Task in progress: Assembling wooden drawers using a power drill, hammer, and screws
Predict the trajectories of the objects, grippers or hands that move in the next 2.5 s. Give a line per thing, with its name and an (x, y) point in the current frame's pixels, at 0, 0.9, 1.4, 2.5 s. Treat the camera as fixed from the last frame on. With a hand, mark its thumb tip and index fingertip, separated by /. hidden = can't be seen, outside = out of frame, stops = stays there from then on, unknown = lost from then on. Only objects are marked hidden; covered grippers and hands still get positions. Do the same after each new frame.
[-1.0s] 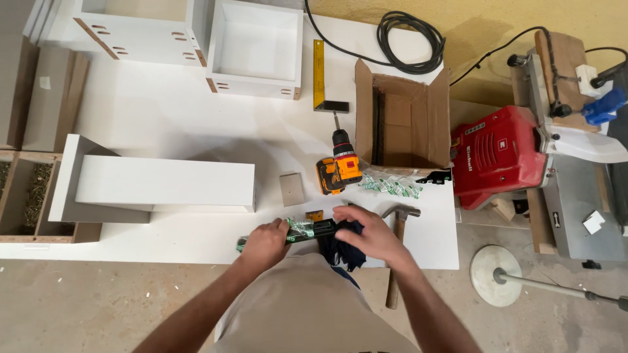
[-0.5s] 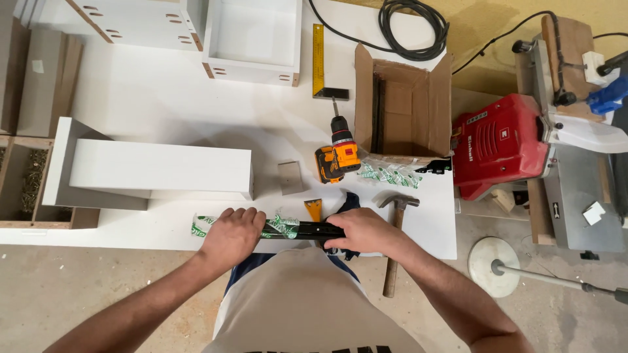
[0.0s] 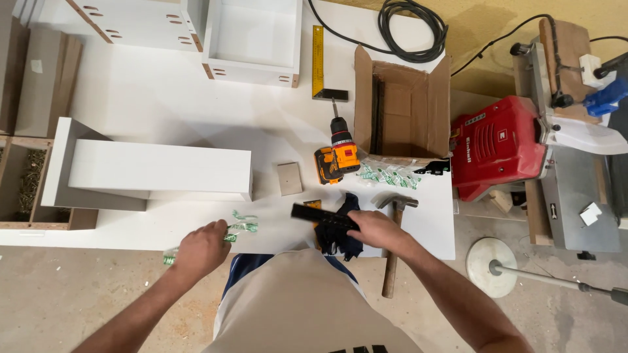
green-printed plastic wrapper: (214, 238) (389, 188) (396, 184) (398, 186)
black metal drawer slide: (327, 219) (344, 207) (336, 203) (308, 197)
black metal drawer slide: (331, 221) (348, 213) stops
left hand: (228, 240)/(226, 234) (345, 222)/(343, 212) (335, 209)/(341, 202) (305, 179)/(313, 182)
right hand: (346, 232)/(350, 223) (392, 201)/(393, 200) (398, 203)/(402, 193) (313, 233)/(316, 236)

